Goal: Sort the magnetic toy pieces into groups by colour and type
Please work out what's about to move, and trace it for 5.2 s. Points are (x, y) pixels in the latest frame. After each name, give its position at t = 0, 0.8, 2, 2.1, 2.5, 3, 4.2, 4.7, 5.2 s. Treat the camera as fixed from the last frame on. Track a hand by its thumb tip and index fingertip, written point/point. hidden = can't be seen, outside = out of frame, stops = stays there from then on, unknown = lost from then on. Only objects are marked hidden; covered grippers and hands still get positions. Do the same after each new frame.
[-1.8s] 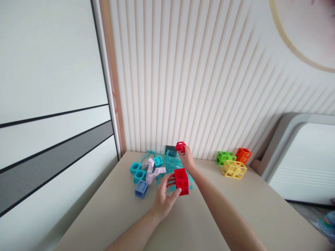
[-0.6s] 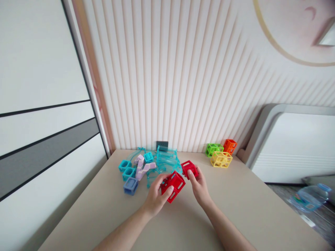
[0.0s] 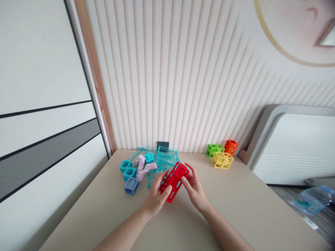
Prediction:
red two-cube magnetic block: (170, 188) (168, 191) (167, 186) (167, 185) (172, 181) (248, 159) (241, 161) (238, 161) (238, 161)
red magnetic cube: (180, 172) (173, 176) (165, 167) (163, 167) (168, 172) (259, 153) (245, 154) stops
left hand: (171, 184)/(170, 171) (169, 183)/(168, 176) (164, 175)/(163, 172) (165, 175)/(161, 171) (172, 185)/(165, 171) (175, 190)/(178, 190) (176, 193)/(180, 200) (157, 194)/(164, 193) (128, 166)/(130, 162)
right hand: (184, 176)/(184, 164) (176, 188)/(179, 167) (171, 188)/(173, 170) (170, 189)/(172, 170) (171, 188)/(171, 174) (240, 160)/(247, 161) (234, 165)/(244, 159) (241, 173)/(249, 165) (191, 171)/(185, 170)

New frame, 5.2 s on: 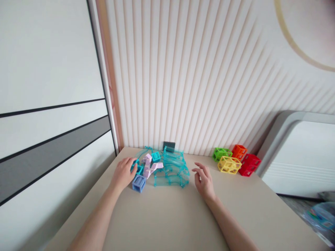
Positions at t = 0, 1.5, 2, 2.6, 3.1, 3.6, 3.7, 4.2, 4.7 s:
right hand: (198, 173)/(192, 172) (198, 178)/(193, 181) (198, 178)/(193, 181) (198, 178)/(193, 181) (197, 178)/(192, 181) (186, 190)/(178, 191) (173, 199)/(164, 198) (134, 193)/(134, 183) (138, 192)/(133, 186)

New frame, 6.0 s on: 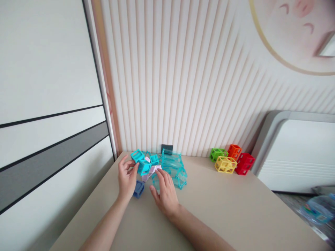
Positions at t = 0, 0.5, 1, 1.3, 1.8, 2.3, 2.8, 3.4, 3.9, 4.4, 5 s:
teal magnetic cube: (138, 157) (173, 169) (170, 172) (169, 173) (168, 174) (166, 175) (167, 173) (168, 173) (172, 179) stops
teal magnetic cube: (144, 167) (179, 185) (173, 187) (172, 188) (171, 188) (170, 190) (171, 187) (172, 185) (176, 191) (175, 194) (173, 192)
left hand: (139, 163)/(128, 155) (172, 177)/(165, 165) (164, 174)/(163, 170) (163, 173)/(161, 168) (165, 176)/(165, 167) (163, 176)/(162, 167) (163, 177)/(162, 166) (162, 176)/(162, 166) (174, 185)/(173, 172) (174, 187)/(174, 174) (172, 189)/(176, 176)
right hand: (152, 186)/(154, 171) (178, 190)/(179, 177) (175, 194)/(180, 174) (175, 194)/(175, 177) (175, 195)/(173, 181) (174, 197)/(172, 196) (176, 193)/(172, 192) (177, 189)/(173, 188) (177, 185)/(172, 188) (176, 185)/(171, 194) (173, 188)/(166, 192)

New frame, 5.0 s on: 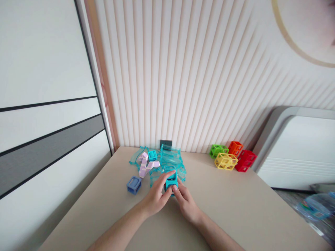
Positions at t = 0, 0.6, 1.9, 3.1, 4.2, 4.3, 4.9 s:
teal magnetic cube: (171, 178) (180, 168) (179, 172) (169, 174) (167, 172) (166, 175) (170, 176)
teal magnetic cube: (172, 190) (178, 181) (182, 186) (177, 186) (191, 174) (189, 177) (185, 174)
left hand: (171, 186)/(175, 173) (175, 187)/(175, 170) (167, 175)/(167, 164) (171, 180)/(169, 170) (167, 174)/(164, 166) (166, 172)/(166, 166) (171, 176)/(167, 170)
right hand: (173, 186)/(164, 189) (180, 179)/(172, 176) (186, 178)/(177, 184) (178, 182)/(176, 191) (195, 171)/(191, 174) (193, 171)/(190, 173) (189, 172)/(186, 164)

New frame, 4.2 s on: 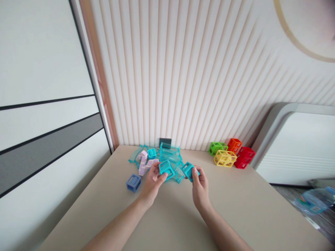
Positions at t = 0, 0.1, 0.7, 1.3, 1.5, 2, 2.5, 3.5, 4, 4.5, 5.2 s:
teal magnetic cube: (166, 170) (165, 172) (169, 174) (166, 177) (165, 182) (163, 178) (149, 166) (151, 162) (152, 164) (154, 166) (155, 167)
teal magnetic cube: (190, 172) (188, 174) (183, 172) (179, 178) (179, 183) (175, 178) (154, 158) (161, 160) (163, 164) (166, 167) (166, 167)
teal magnetic cube: (152, 153) (152, 153) (152, 153) (152, 153) (152, 153) (152, 153) hidden hidden (181, 166) (181, 170) (183, 170)
left hand: (166, 172)/(163, 164) (165, 170)/(165, 164) (170, 174)/(166, 168) (174, 185)/(168, 170) (174, 191)/(168, 175) (169, 179)/(166, 168) (145, 161)/(150, 159) (153, 160)/(147, 154) (155, 162)/(152, 157) (158, 164)/(155, 159) (158, 164)/(157, 159)
right hand: (194, 168)/(190, 171) (191, 169)/(189, 170) (188, 169)/(185, 162) (174, 185)/(179, 166) (175, 189)/(177, 174) (181, 183)/(180, 167) (152, 155)/(150, 148) unknown

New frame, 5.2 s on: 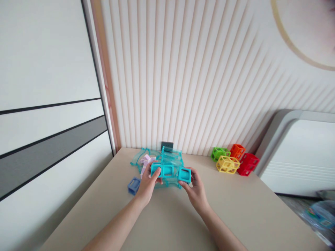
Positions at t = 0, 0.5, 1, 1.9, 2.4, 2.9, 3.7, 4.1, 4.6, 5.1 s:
teal magnetic cube: (157, 171) (159, 173) (162, 171) (162, 173) (165, 173) (166, 178) (163, 180) (163, 182) (163, 181) (164, 177)
teal magnetic cube: (168, 172) (171, 175) (173, 174) (174, 176) (177, 174) (175, 178) (176, 181) (176, 182) (176, 181) (176, 177)
teal magnetic cube: (185, 175) (184, 179) (184, 176) (184, 180) (188, 175) (183, 179) (190, 182) (190, 184) (189, 182) (190, 177)
left hand: (160, 167)/(159, 163) (163, 169)/(161, 164) (167, 176)/(162, 163) (166, 179)/(162, 162) (168, 175)/(169, 168) (169, 189)/(159, 169) (171, 187)/(171, 181) (170, 193)/(169, 171) (170, 189)/(169, 169) (170, 182)/(170, 172)
right hand: (180, 180)/(185, 170) (179, 183)/(182, 173) (179, 184)/(185, 166) (178, 183)/(182, 171) (187, 180)/(195, 172) (182, 187)/(171, 177) (181, 190)/(179, 190) (181, 192)/(179, 192) (180, 191)/(178, 189) (184, 184)/(181, 168)

